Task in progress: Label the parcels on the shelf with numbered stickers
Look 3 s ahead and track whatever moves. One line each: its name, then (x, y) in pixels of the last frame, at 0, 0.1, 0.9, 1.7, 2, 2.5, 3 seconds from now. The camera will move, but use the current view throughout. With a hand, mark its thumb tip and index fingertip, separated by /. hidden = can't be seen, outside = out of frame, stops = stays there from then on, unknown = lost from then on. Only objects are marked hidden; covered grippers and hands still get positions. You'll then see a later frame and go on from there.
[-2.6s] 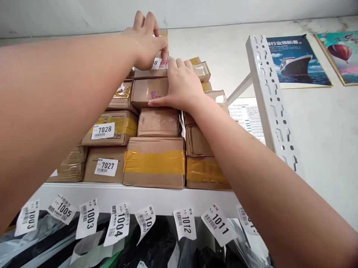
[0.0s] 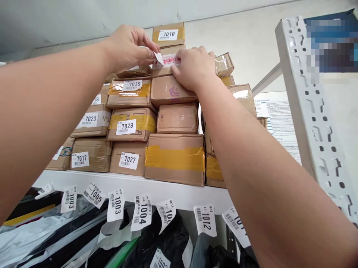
white sticker numbered 1008: (159, 57) (158, 57) (156, 60) (151, 64) (127, 52) outside (5, 200)
left hand: (160, 59)/(156, 53) (155, 59)/(154, 53) (152, 60)/(153, 58) (149, 67)/(146, 60) (127, 59)/(124, 48) outside/(1, 152) outside/(7, 189)
right hand: (173, 66)/(177, 64) (173, 65)/(178, 65) (174, 66)/(178, 61) (173, 67)/(179, 61) (172, 67)/(177, 63) (158, 56)/(181, 58) (134, 57)/(165, 25)

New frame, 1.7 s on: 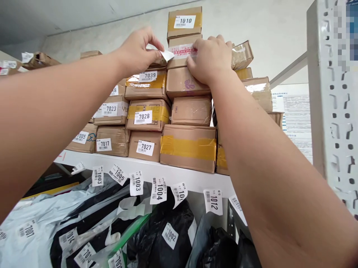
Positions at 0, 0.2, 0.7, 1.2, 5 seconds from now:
white sticker numbered 1008: (167, 55) (145, 43) (36, 138) (48, 174) hidden
left hand: (167, 59)/(164, 52) (148, 52)/(145, 41) (31, 140)/(46, 136) (47, 178)/(50, 166) (183, 33)/(145, 21)
right hand: (190, 58)/(195, 52) (189, 59)/(193, 54) (178, 49)/(197, 49) (163, 53)/(191, 19) unknown

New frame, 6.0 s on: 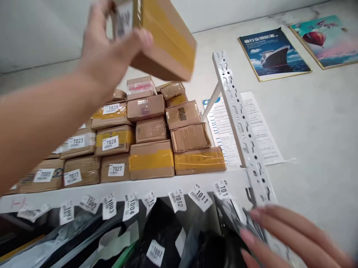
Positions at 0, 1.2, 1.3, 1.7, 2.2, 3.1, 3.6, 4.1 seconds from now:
small cardboard box with yellow tape: (154, 37) hidden hidden hidden hidden hidden hidden outside

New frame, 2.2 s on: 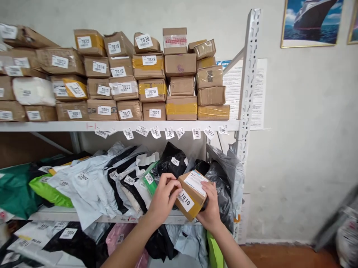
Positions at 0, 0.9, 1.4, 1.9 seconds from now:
small cardboard box with yellow tape: (191, 195) (182, 208) (172, 206) (167, 212)
white sticker numbered 1010: (185, 200) (178, 211) (171, 208) (164, 213)
left hand: (178, 187)/(180, 188) (170, 204)/(174, 199) (166, 203)/(172, 198) (160, 221)/(164, 222)
right hand: (193, 203)/(201, 189) (181, 218)/(193, 197) unknown

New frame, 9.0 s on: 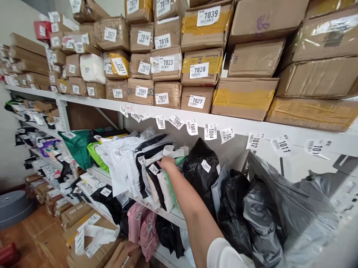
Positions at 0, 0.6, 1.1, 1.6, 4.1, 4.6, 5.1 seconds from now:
long white sticker backing strip: (175, 153) (145, 242) (139, 232) (142, 258) hidden hidden (96, 267)
white sticker numbered 1005: hidden hidden hidden (163, 200) (231, 105) hidden hidden
right hand: (159, 160)/(162, 158) outside (155, 255)/(154, 251) (154, 213)/(156, 205) (221, 126)/(225, 117) unknown

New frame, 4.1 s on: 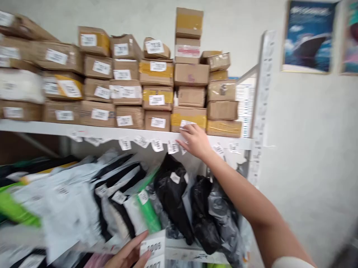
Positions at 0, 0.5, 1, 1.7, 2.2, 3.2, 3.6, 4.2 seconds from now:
long white sticker backing strip: hidden hidden outside (164, 204) (160, 206) (178, 191) (176, 192) (164, 223)
white sticker numbered 1007: hidden hidden hidden (165, 175) (161, 171) (197, 67) (197, 71) (198, 77)

